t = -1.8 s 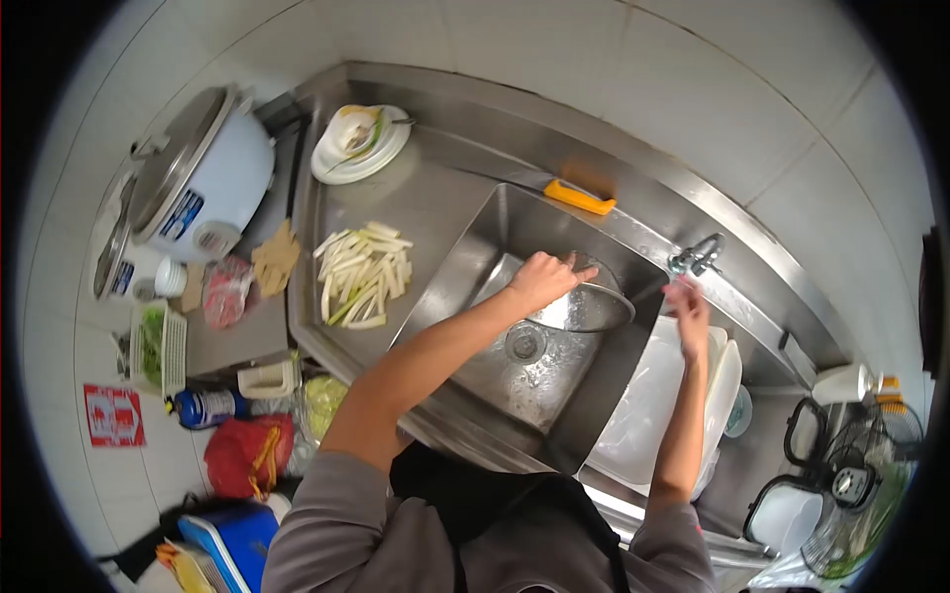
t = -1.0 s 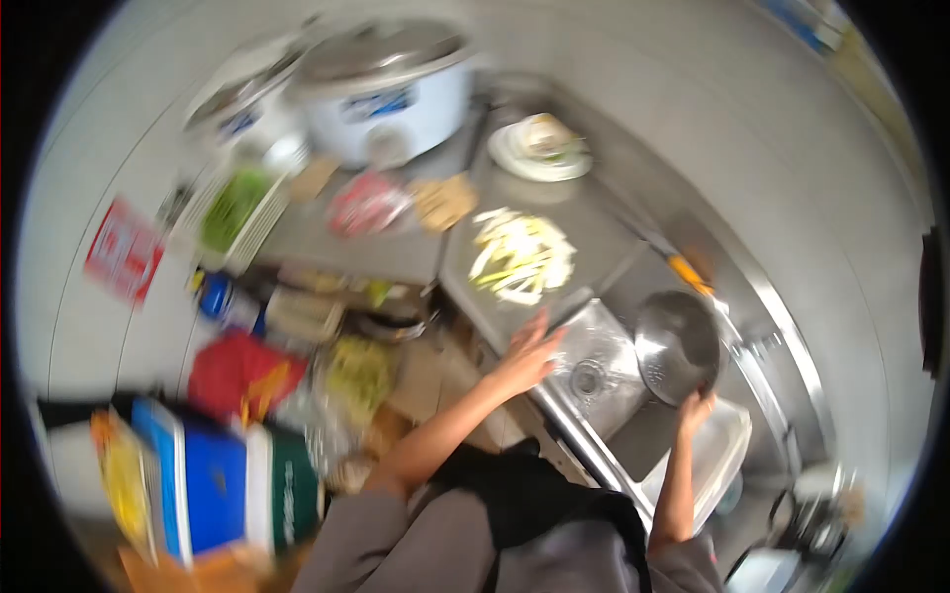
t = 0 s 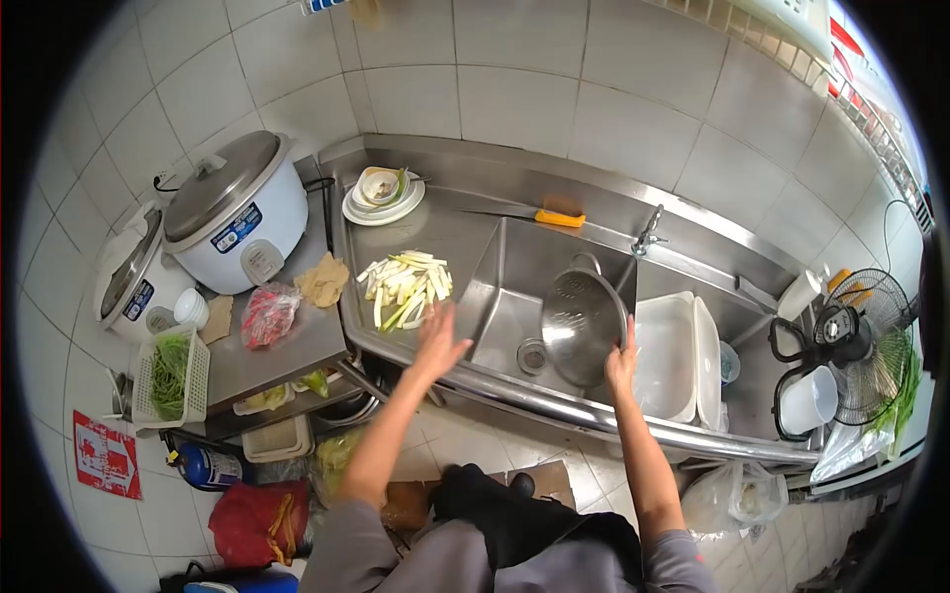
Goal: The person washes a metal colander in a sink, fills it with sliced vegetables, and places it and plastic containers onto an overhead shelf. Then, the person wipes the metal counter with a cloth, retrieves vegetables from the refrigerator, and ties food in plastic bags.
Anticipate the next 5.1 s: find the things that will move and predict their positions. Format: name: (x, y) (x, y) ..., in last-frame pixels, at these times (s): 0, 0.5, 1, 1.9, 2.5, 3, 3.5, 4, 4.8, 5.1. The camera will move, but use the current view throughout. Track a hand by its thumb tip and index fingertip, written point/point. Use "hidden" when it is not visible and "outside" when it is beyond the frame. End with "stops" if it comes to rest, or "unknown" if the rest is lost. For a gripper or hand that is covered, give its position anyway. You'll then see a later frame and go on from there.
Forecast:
metal colander: (583, 326) (517, 309) (497, 302) (528, 312) (546, 326) (569, 339) (575, 356) (576, 355) (526, 325) (541, 321)
pile of sliced pale vegetable stalks: (405, 288) (405, 288) (418, 283) (524, 318) (542, 333) (563, 342) (569, 362) (570, 358) (523, 330) (541, 321)
left hand: (467, 342)/(452, 305) (425, 287)/(397, 260) (418, 287)/(406, 267) (462, 301)/(467, 281) (436, 264)/(437, 249) (533, 270)/(535, 262) (531, 328)/(532, 328) (541, 295)/(538, 288) (449, 266)/(447, 260) (491, 345)/(511, 328)
right hand: (619, 340)/(632, 317) (540, 323)/(561, 309) (514, 314)/(535, 298) (554, 332)/(552, 328) (568, 347)/(570, 342) (592, 359)/(589, 357) (600, 365)/(597, 370) (602, 370)/(596, 372) (553, 346)/(554, 343) (565, 355)/(565, 350)

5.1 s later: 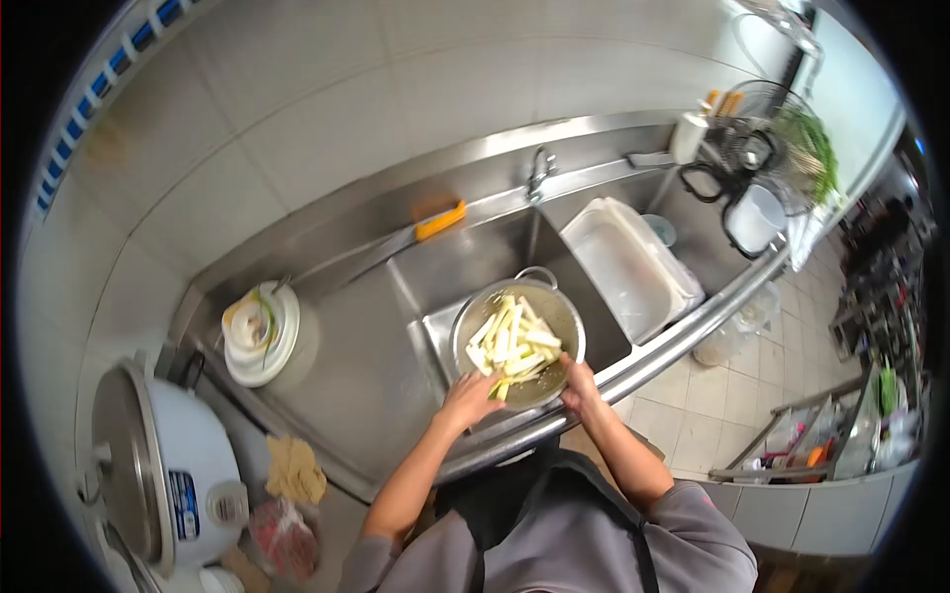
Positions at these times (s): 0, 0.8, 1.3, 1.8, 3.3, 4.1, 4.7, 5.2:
metal colander: (518, 344) (580, 334) (697, 311) (740, 268) (837, 194) hidden outside (808, 8)
pile of sliced pale vegetable stalks: (512, 339) (593, 343) (718, 321) (759, 273) (847, 196) hidden hidden hidden
left hand: (499, 405)/(501, 374) (591, 368)/(599, 346) (673, 340)/(667, 324) (711, 286)/(713, 280) (805, 160)/(807, 151) (734, 210)/(726, 198) (715, 262)/(693, 260) (717, 262)/(702, 252)
right hand: (561, 353)/(553, 347) (640, 352)/(622, 350) (770, 335)/(753, 320) (781, 329)/(792, 315) (868, 235)/(873, 226) unknown

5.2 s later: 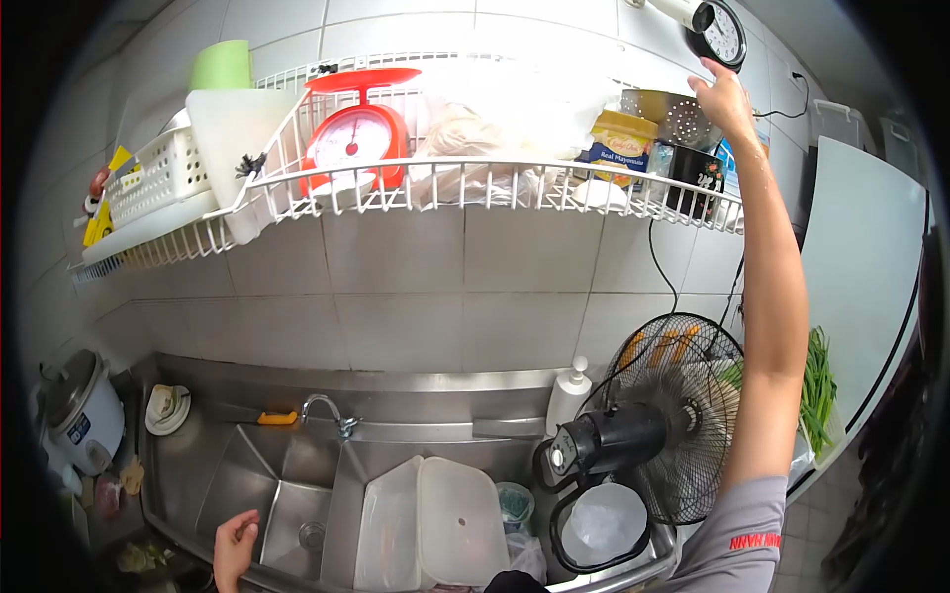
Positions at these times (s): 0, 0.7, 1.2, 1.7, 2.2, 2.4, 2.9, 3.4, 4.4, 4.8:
clear plastic container: (557, 104) (557, 104) (557, 104) (557, 104) (519, 92) (520, 80) (476, 39) (523, 5) (281, 508) (171, 471)
clear plastic container lid: hidden hidden hidden hidden hidden hidden hidden hidden (265, 528) (175, 486)
left hand: (254, 529)/(254, 516) (210, 575)/(210, 561) (165, 562)/(168, 556) (170, 540)/(174, 535) (167, 540)/(169, 533) (170, 538)/(171, 530) (169, 526)/(170, 517) (184, 510)/(187, 500) (233, 500)/(268, 494) (161, 483)/(176, 477)
right hand: (690, 78)/(703, 59) (293, 413)/(299, 364) (432, 139)/(474, 134) (447, 148)/(488, 145) (468, 114)/(473, 15) (486, 113)/(478, 11) (419, 46)/outside (397, 2)/outside outside (195, 507)/(199, 476)

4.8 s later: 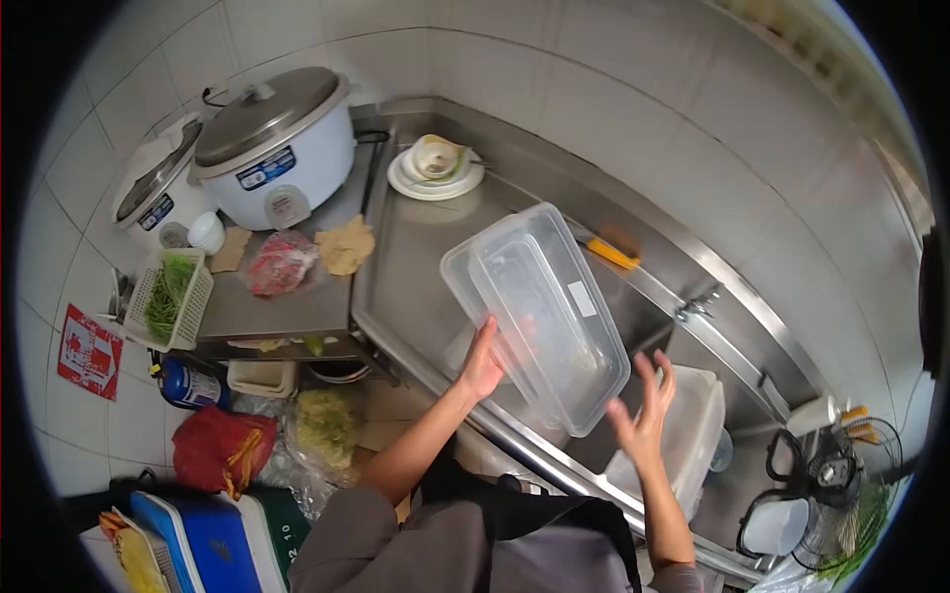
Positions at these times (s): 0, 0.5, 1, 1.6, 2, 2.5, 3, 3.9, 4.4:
clear plastic container: (549, 316) (518, 324) (519, 332) (544, 331) (549, 332) (635, 383) (736, 415) outside hidden
clear plastic container lid: (512, 326) (489, 278) (503, 312) (534, 340) (524, 343) (621, 397) (702, 483) (785, 591) hidden
left hand: (489, 317)/(510, 306) (456, 293)/(484, 298) (458, 298)/(497, 305) (502, 316)/(522, 321) (508, 301)/(535, 313) (604, 361)/(597, 330) (691, 420)/(711, 384) (803, 553)/(810, 540) unknown
right hand: (603, 404)/(637, 360) (493, 326)/(491, 285) (488, 335)/(485, 322) (508, 339)/(508, 329) (576, 324)/(623, 291) (655, 413)/(658, 401) (713, 537)/(723, 509) outside unknown

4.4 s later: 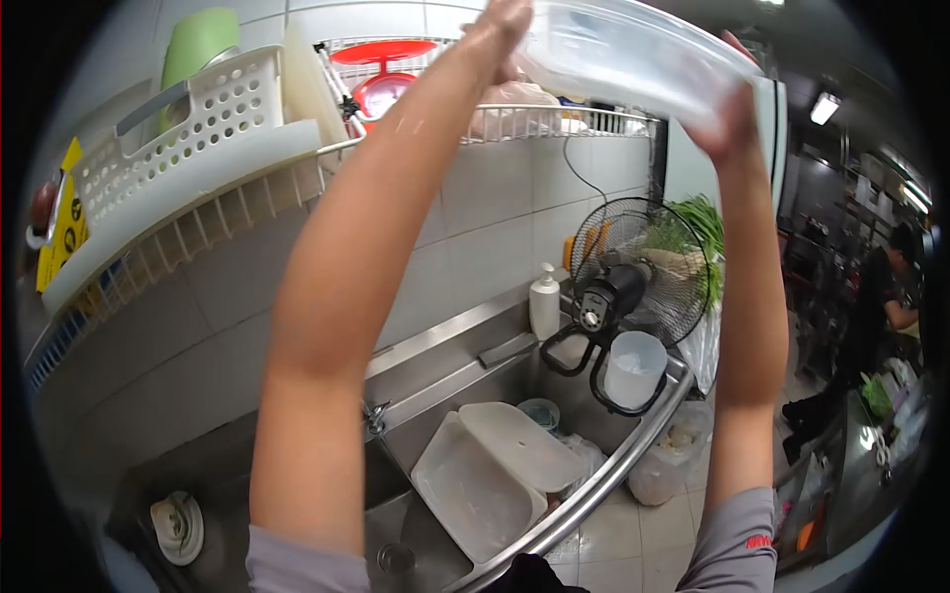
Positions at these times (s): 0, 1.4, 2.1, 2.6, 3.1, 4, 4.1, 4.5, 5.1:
left hand: outside/(570, 7) outside unknown
right hand: (740, 57)/(695, 47) (413, 275)/(408, 247) unknown

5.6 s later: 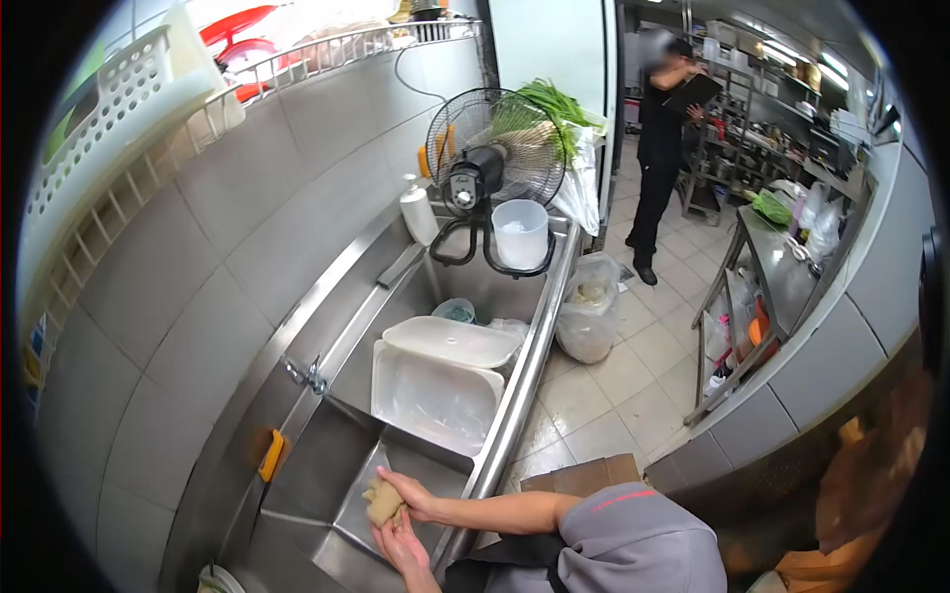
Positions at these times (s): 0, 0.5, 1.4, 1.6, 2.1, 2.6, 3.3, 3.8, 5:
tan cleaning cloth: (383, 501) (370, 522) hidden hidden (635, 383) (681, 304) (698, 216) (713, 183) (709, 186)
left hand: (384, 520)/(378, 508) (371, 527)/(370, 521) (410, 538)/(410, 538) (424, 516)/(430, 508) (609, 385)/(613, 377) (648, 342)/(649, 332) (690, 228)/(690, 227) (716, 190)/(714, 182) (711, 178)/(715, 179)
right hand: (380, 470)/(372, 483) (358, 506)/(355, 498) (368, 520)/(374, 517) (380, 478)/(388, 486) (635, 364)/(636, 370) (695, 284)/(691, 283) (714, 223)/(711, 221) (716, 179)/(710, 184) (703, 198)/(704, 199)

